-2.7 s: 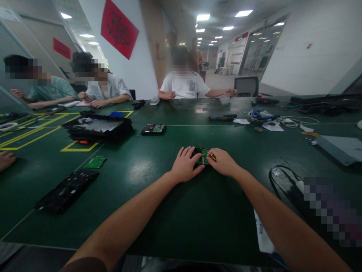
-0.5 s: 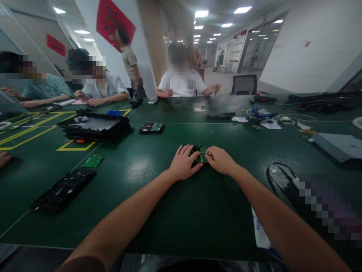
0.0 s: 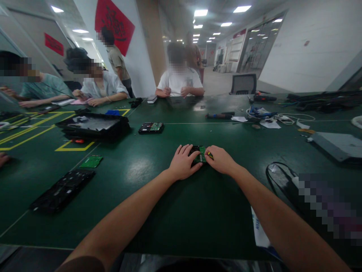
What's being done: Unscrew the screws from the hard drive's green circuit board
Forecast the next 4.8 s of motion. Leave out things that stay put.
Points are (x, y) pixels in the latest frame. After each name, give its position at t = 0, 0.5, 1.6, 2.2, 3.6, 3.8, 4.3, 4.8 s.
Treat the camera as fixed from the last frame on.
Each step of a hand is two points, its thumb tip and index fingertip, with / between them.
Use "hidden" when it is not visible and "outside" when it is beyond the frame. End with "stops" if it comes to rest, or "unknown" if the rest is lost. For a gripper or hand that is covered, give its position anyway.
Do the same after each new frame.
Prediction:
yellow and black screwdriver: (210, 156) (211, 156) (212, 157) (212, 157) (219, 133) (220, 137) (226, 134) (218, 137)
right hand: (206, 155)/(206, 156) (208, 156)/(206, 157) (208, 157)/(206, 158) (208, 157)/(206, 158) (215, 134)/(216, 124) (216, 139)/(217, 127) (220, 139)/(229, 123) (215, 143)/(221, 125)

